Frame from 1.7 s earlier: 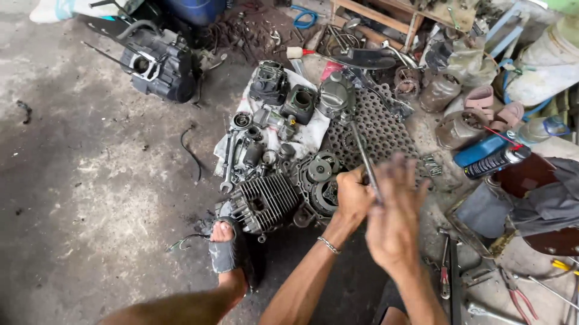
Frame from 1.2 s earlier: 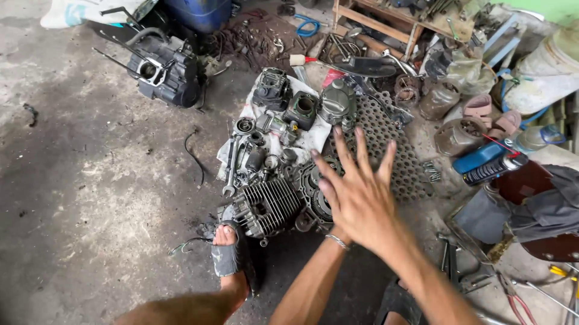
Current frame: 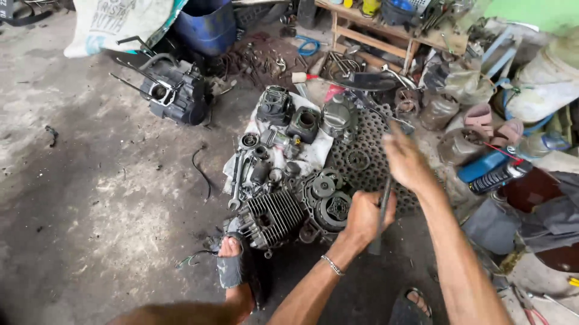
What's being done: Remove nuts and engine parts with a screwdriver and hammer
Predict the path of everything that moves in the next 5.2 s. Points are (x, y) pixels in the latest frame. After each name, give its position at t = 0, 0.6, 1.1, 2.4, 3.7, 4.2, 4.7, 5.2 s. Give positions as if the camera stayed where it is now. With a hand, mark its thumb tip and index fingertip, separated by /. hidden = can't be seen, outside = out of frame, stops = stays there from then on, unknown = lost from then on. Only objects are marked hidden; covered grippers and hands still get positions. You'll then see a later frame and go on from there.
T-handle socket wrench: (384, 206) (385, 198) (367, 186) (365, 194) (377, 198) (360, 197) (368, 195) (377, 208)
left hand: (393, 192)/(379, 215) (392, 188)/(385, 216) (378, 182)/(376, 210) (374, 186)/(373, 213) (374, 209)/(373, 202) (360, 206)/(361, 200) (359, 212)/(364, 208) (346, 222)/(350, 211)
right hand: (384, 137)/(387, 123) (420, 166)/(421, 150) (391, 202)/(391, 175) (413, 203)/(404, 173) (380, 204)/(378, 188) (360, 203)/(365, 192) (363, 200)/(362, 194) (364, 204)/(363, 202)

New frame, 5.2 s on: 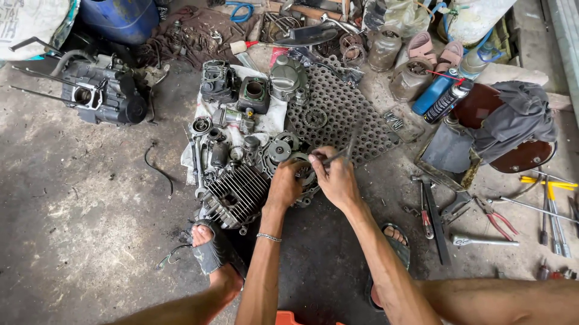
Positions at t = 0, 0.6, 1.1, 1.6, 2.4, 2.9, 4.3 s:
T-handle socket wrench: (329, 160) (346, 144) (354, 217) (340, 234) (340, 234) (340, 234) (329, 138)
left hand: (307, 181)/(308, 170) (307, 180)/(306, 175) (289, 167)/(289, 166) (296, 175)/(295, 173) (300, 168)/(293, 162) (350, 188)/(340, 179) (322, 167)/(317, 157)
right hand: (313, 158)/(313, 157) (328, 157)/(330, 162) (343, 225)/(351, 229) (323, 173)/(327, 176) (298, 158)/(294, 153) (371, 188)/(372, 195) (339, 120)/(342, 116)

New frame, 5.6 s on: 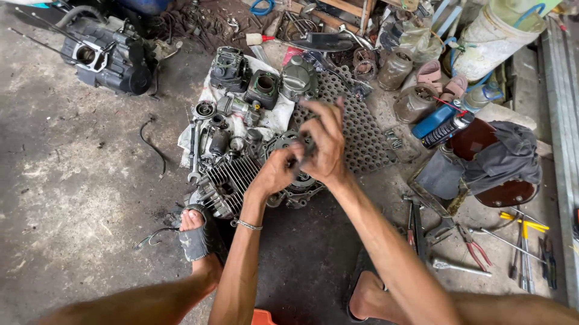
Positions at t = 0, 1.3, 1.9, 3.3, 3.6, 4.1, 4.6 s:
T-handle socket wrench: (306, 149) (315, 141) (322, 140) (331, 142) (330, 133) (342, 137) (339, 139)
left hand: (302, 166)/(306, 163) (309, 163)/(309, 157) (312, 159)/(310, 156) (332, 157)/(326, 147) (320, 151)/(324, 157) (330, 156)/(333, 153) (324, 156)/(328, 158)
right hand: (297, 137)/(303, 134) (310, 147)/(308, 137) (313, 147)/(310, 141) (335, 148)/(331, 134) (330, 141)/(329, 133) (333, 136)/(332, 125) (330, 137)/(334, 124)

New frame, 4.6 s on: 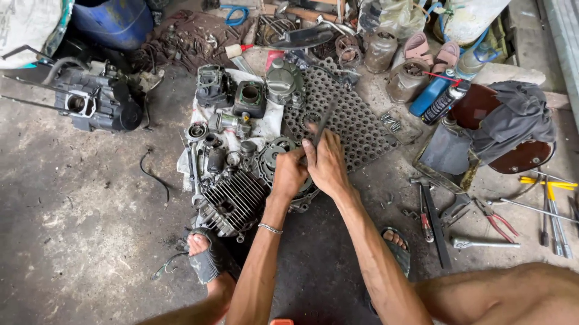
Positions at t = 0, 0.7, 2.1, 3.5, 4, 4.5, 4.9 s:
T-handle socket wrench: (316, 140) (329, 135) (331, 253) stops
square clutch lifter plate: hidden (297, 173) (297, 173) (297, 173) (297, 173) (288, 175) (282, 178)
left hand: (307, 158)/(312, 159) (294, 186)/(294, 182) (291, 179)/(288, 174) (305, 184)/(288, 159) (276, 179)/(259, 157) (290, 182)/(278, 176) (291, 180)/(284, 176)
right hand: (306, 140)/(309, 125) (322, 146)/(318, 146) (305, 167)/(304, 165) (384, 202)/(394, 203) (308, 171)/(304, 163) (295, 170)/(294, 164) (302, 164)/(302, 156)

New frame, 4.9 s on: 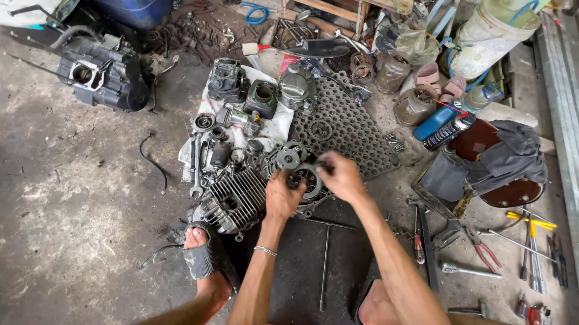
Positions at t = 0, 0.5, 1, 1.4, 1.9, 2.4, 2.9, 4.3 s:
square clutch lifter plate: (295, 181) (284, 180) (313, 194) (325, 196) (353, 226) (345, 230) (368, 217) (398, 208)
bunch of small clutch springs: (324, 167) (313, 187) (328, 204) (346, 215) (399, 199) (397, 193) (395, 187) (395, 187)
left hand: (306, 185)/(299, 180) (302, 183)/(296, 178) (333, 205)/(326, 199) (347, 200)/(340, 197) (376, 226)/(369, 227) (359, 227)/(357, 229) (379, 203)/(373, 197) (298, 171)/(285, 146)
right hand: (318, 170)/(319, 162) (305, 192)/(309, 189) (328, 190)/(319, 194) (344, 198)/(338, 203) (396, 196)/(397, 199) (388, 183)/(394, 175) (377, 212)/(372, 211) (368, 226)/(375, 225)

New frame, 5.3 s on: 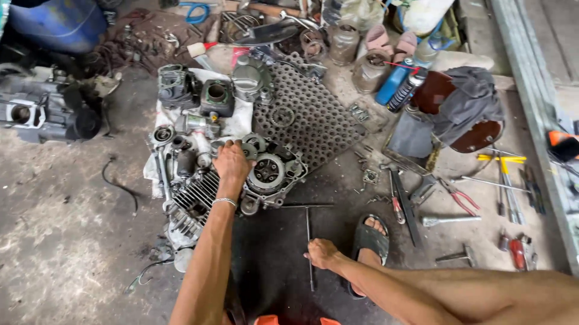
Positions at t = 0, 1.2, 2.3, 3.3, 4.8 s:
red-handled screwdriver: (518, 255) (518, 255) (506, 256) (342, 165) (218, 139)
hammer with long black handle: (404, 203) (404, 203) (404, 203) (426, 192) (350, 162)
left hand: (257, 163)/(239, 148) (249, 165)/(239, 147) (403, 219)/(400, 209) (344, 178)/(342, 175) (242, 130)/(232, 148)
right hand: (304, 255)/(314, 254) (336, 238)/(341, 229) (516, 263)/(515, 263) (412, 185)/(428, 175) (336, 146)/(339, 119)

